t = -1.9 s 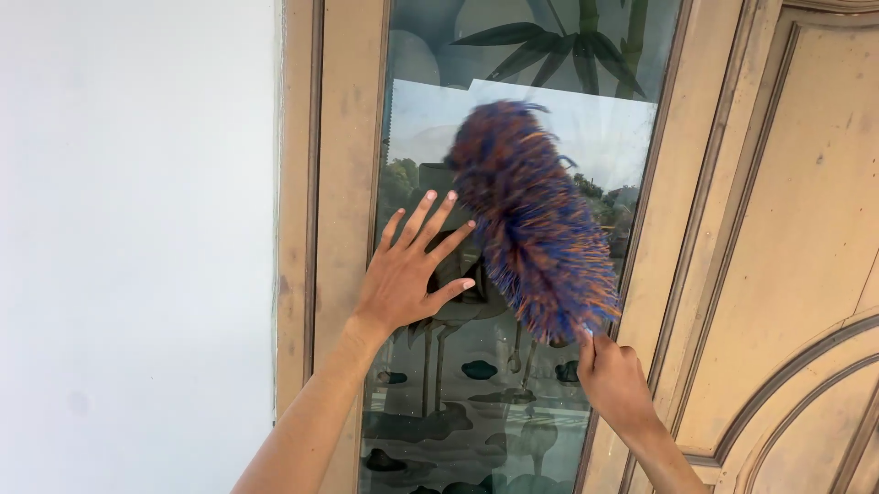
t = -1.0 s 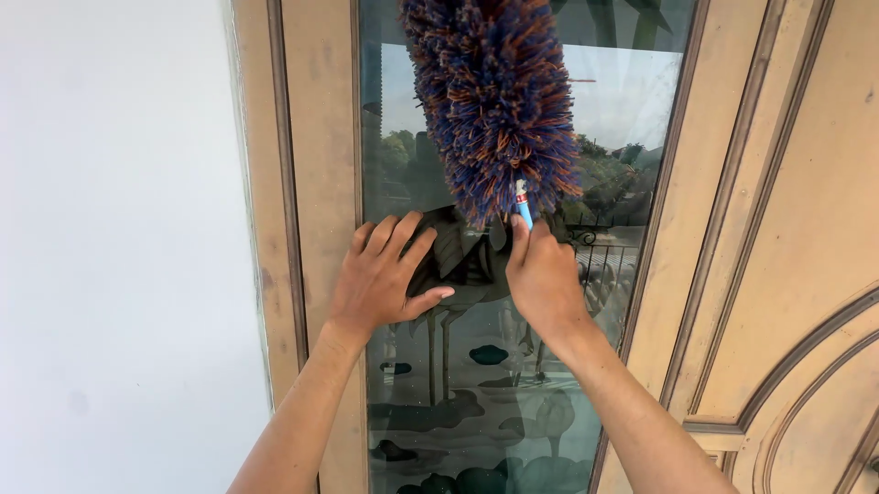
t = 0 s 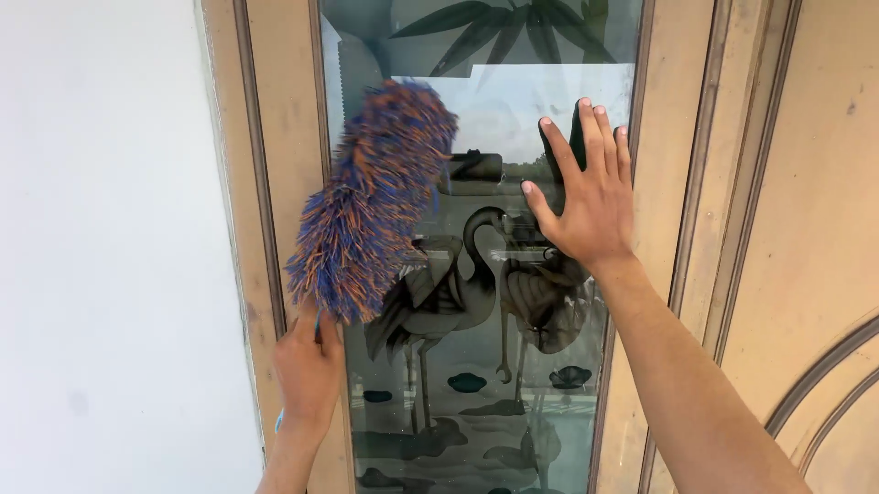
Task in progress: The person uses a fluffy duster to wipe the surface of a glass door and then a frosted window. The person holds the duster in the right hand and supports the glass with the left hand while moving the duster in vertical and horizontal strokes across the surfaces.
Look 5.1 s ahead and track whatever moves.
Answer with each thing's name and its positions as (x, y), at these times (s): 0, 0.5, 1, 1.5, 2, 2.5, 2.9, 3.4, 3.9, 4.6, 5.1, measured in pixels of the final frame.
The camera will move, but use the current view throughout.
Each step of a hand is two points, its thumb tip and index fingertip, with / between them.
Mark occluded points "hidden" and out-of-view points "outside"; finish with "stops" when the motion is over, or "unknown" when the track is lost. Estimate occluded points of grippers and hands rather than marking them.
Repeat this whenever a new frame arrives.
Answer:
blue and orange fluffy duster: (364, 220) (379, 221) (391, 199) (356, 188) (372, 162) (405, 201) (387, 171) (410, 155) (368, 155) (377, 113) (415, 100)
left hand: (322, 318)/(321, 292) (334, 307)/(325, 284) (331, 305)/(330, 272) (346, 286)/(340, 280) (338, 270)/(338, 296) (356, 305)/(354, 316) (368, 274)/(365, 299) (375, 264)/(368, 231) (345, 256)/(346, 277) (358, 233)/(360, 243) (365, 220)/(369, 179)
right hand: (528, 179)/(544, 120) (527, 180)/(533, 127) (535, 151)/(549, 116) (535, 152)/(534, 98) (533, 156)/(535, 100) (539, 131)/(549, 89) (538, 127)/(547, 77) (535, 114)/(540, 37) (534, 108)/(538, 43) (530, 107)/(537, 41) (544, 62)/outside

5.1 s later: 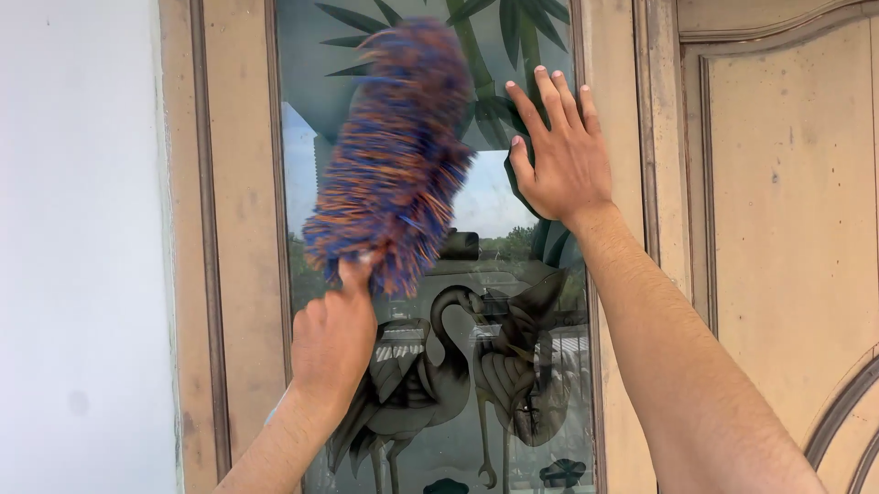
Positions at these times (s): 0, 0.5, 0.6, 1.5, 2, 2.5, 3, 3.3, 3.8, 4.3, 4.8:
blue and orange fluffy duster: (390, 178) (318, 132) (292, 114) (387, 95) (340, 153) (322, 202) (353, 226) (334, 229) (408, 248) (430, 246) (435, 275)
left hand: (337, 305)/(342, 261) (296, 249)/(263, 204) (301, 216)/(287, 221) (329, 194)/(332, 189) (301, 259)/(300, 269) (316, 321)/(299, 320) (317, 339)/(317, 352) (318, 340)/(315, 344) (379, 347)/(359, 366) (387, 345)/(379, 332) (357, 398)/(366, 360)
right hand: (517, 138)/(509, 83) (515, 125)/(515, 91) (516, 123)/(515, 84) (510, 121)/(503, 76) (496, 125)/(496, 74) (551, 167)/(543, 129) (567, 177)/(553, 136) (552, 188)/(552, 137) (554, 223)/(561, 172) (572, 223)/(564, 174) (556, 228)/(561, 178)

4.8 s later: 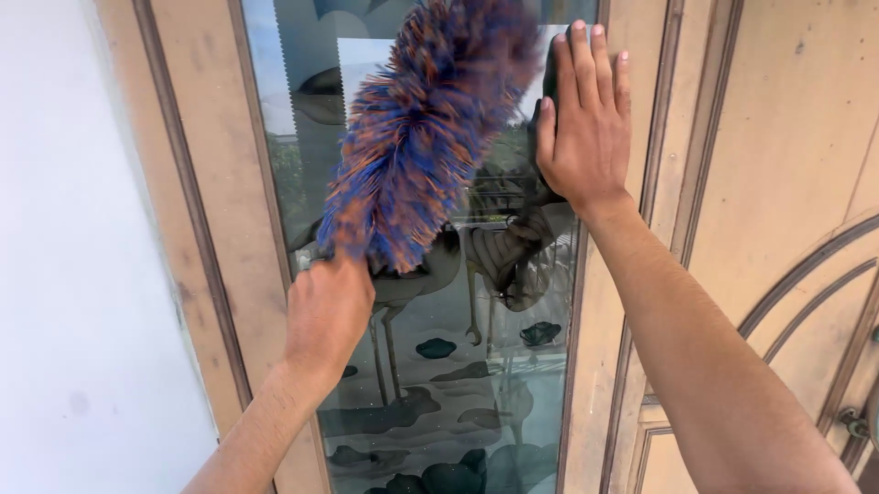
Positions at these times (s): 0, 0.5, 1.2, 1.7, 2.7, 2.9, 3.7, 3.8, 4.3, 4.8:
blue and orange fluffy duster: (415, 151) (347, 202) (369, 200) (320, 220) (368, 274) (310, 260) (398, 160) (386, 136) (446, 124) (396, 204)
left hand: (341, 271)/(347, 236) (339, 328)/(331, 292) (359, 332)/(360, 318) (324, 348)/(329, 368) (327, 378)/(324, 398) (326, 371)/(307, 369) (338, 264)/(333, 267) (359, 241)/(342, 226) (385, 221)/(378, 218) (324, 309)/(317, 305)
right hand: (546, 97)/(558, 35) (514, 121)/(514, 63) (515, 139)/(532, 76) (502, 234)/(507, 178) (511, 218)/(520, 161) (506, 222)/(516, 166) (520, 182)/(529, 130) (517, 184)/(528, 131) (523, 182)/(530, 129) (521, 156)/(529, 104)

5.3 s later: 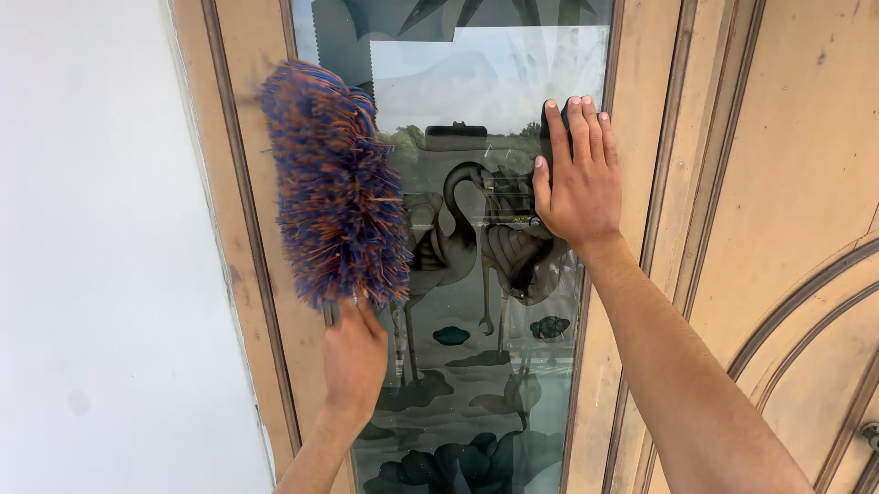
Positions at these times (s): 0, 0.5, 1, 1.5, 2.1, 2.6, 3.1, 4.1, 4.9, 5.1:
blue and orange fluffy duster: (341, 206) (441, 221) (365, 248) (407, 262) (480, 263) (495, 206) (576, 225) (560, 235) (581, 202) (513, 254)
left hand: (364, 303)/(361, 314) (399, 338)/(400, 331) (361, 350)/(364, 354) (411, 360)/(406, 356) (456, 372)/(463, 378) (476, 333)/(482, 330) (393, 296)/(387, 246) (387, 295)/(382, 245) (369, 284)/(343, 216) (373, 266)/(347, 206)
right hand: (541, 156)/(550, 104) (541, 156)/(550, 104) (545, 155)/(554, 102) (566, 213)/(584, 165) (561, 257)/(568, 216) (534, 299)/(526, 334) (607, 334)/(602, 349) (592, 347)/(594, 353) (625, 307)/(638, 324) (602, 328)/(619, 331)

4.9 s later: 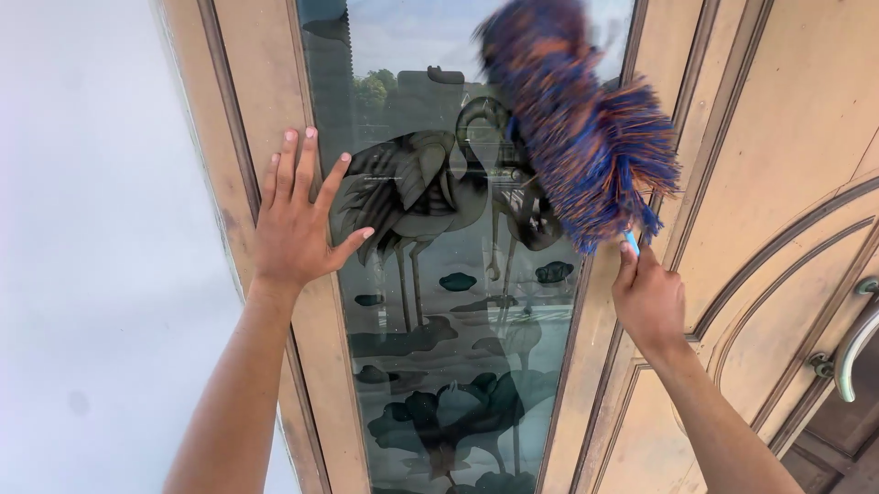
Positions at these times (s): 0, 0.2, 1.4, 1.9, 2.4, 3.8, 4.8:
blue and orange fluffy duster: (588, 144) (516, 198) (508, 235) (543, 171) (580, 101) (629, 16) (580, 24)
left hand: (377, 227)/(349, 153) (381, 208)/(353, 142) (402, 226)/(389, 160) (398, 183)/(377, 132) (407, 135)/(362, 50) (404, 130)/(354, 67) (404, 129)/(353, 71)
right hand: (626, 249)/(634, 265) (602, 270)/(615, 273) (569, 323)/(577, 332) (606, 260)/(619, 280) (593, 222)/(595, 231) (633, 141)/(614, 171) (593, 136)/(589, 174)

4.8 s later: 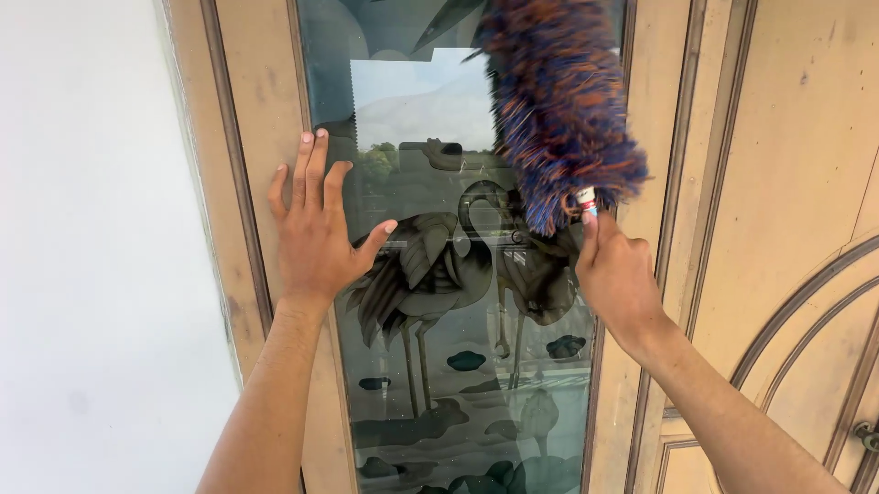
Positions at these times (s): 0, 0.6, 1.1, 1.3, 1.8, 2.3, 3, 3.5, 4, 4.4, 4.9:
blue and orange fluffy duster: (566, 117) (583, 98) (490, 126) (508, 101) (535, 63) (516, 33) (580, 21) outside outside outside outside
left hand: (401, 219)/(351, 168) (389, 192)/(342, 166) (385, 169)/(350, 108) (388, 170)/(352, 105) (387, 173)/(351, 104) (431, 128)/(402, 44) (427, 126)/(404, 49) (441, 44)/outside (432, 10)/outside (427, 15)/outside (390, 40)/outside
right hand: (590, 216)/(591, 252) (590, 205)/(593, 236) (556, 205)/(564, 230) (536, 206)/(539, 239) (573, 152)/(582, 184) (587, 140)/(592, 153) (592, 115)/(591, 142) (577, 86)/(587, 108) (570, 53)/(579, 79) outside/(514, 30) (498, 45)/(513, 76)

